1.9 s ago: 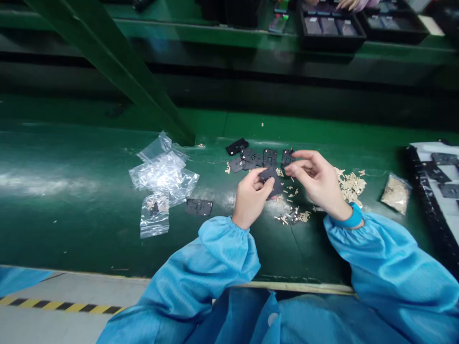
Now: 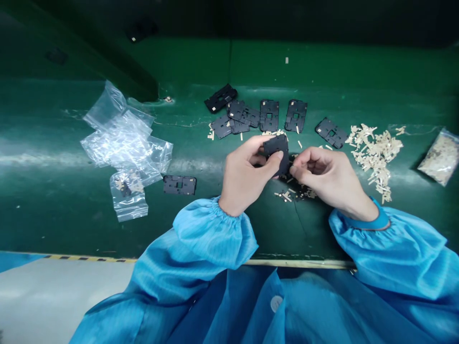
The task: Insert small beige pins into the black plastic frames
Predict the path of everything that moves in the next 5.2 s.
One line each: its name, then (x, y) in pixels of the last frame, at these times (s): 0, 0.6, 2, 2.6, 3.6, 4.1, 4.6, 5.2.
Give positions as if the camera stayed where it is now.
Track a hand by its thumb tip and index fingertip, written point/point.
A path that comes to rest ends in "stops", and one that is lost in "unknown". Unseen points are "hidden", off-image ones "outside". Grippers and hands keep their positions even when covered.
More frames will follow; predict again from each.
right hand: (288, 171)/(296, 174) (289, 171)/(295, 175) (299, 168)/(297, 174) (297, 167)/(300, 171) (290, 174)/(295, 174) stops

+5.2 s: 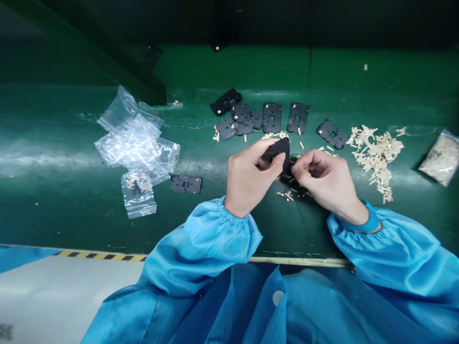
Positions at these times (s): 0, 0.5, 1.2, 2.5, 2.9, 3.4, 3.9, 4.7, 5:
black plastic frame: (280, 154) (280, 154) (281, 155) (280, 158) (279, 157) (285, 163) (284, 161) (287, 166) (288, 166)
left hand: (280, 156)/(283, 143) (281, 156)/(282, 143) (282, 157)/(284, 144) (290, 154)/(283, 142) (289, 153)/(281, 140) (296, 158)/(289, 147) (294, 155)/(288, 147) (298, 160)/(292, 152) (298, 160)/(292, 152)
right hand: (291, 173)/(297, 173) (292, 174)/(297, 173) (294, 174)/(297, 173) (294, 172)/(301, 175) (300, 164)/(303, 174) (302, 175)/(305, 180) (308, 173)/(303, 179) (303, 184)/(304, 185) (302, 184)/(304, 185)

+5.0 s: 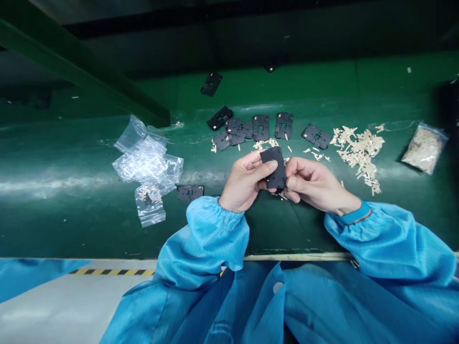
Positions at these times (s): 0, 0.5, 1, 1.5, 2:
black plastic frame: (274, 168) (272, 165) (267, 160) stops
left hand: (280, 162)/(278, 156) (277, 159)/(275, 157) (270, 154)/(267, 147) (275, 156)/(271, 149) (271, 153)/(268, 146)
right hand: (286, 182)/(290, 184) (282, 186)/(289, 183) (285, 179)/(287, 176) stops

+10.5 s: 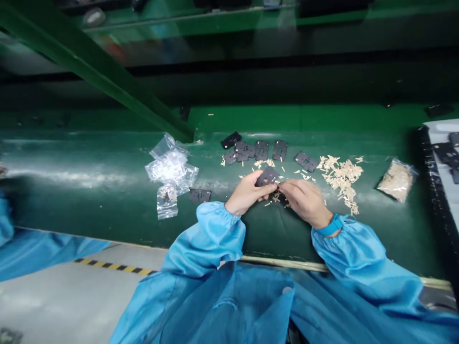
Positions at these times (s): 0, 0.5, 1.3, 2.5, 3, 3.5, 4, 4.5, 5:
right hand: (284, 193)/(276, 188) (282, 186)/(280, 186) (281, 185)/(283, 185) (277, 189)/(278, 189) (271, 192)/(275, 186) (275, 192)/(276, 188) (281, 190)/(283, 191) (283, 190)/(286, 191) (283, 188)/(284, 186)

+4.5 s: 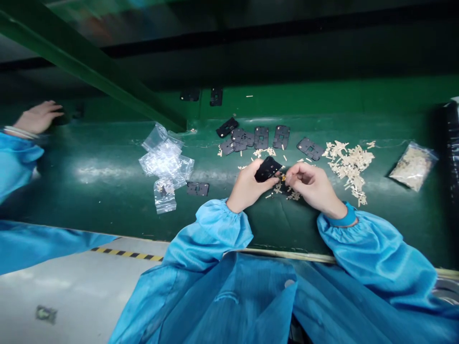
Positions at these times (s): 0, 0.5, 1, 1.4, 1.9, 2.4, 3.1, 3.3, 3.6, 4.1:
left hand: (279, 179)/(272, 171) (280, 176)/(272, 171) (279, 177)/(271, 170) (270, 173)/(261, 162) (280, 186)/(269, 170) (272, 172)/(267, 165) (269, 164)/(264, 166) (279, 175)/(271, 176) (279, 172)/(269, 171) (278, 171)/(258, 173)
right hand: (285, 180)/(288, 181) (285, 178)/(286, 176) (284, 180)/(281, 180) (289, 176)/(291, 184) (281, 181)/(283, 190) (285, 178)/(289, 183) (282, 176)/(285, 179) (288, 172)/(290, 175) (287, 177)/(289, 177) (283, 187)/(285, 186)

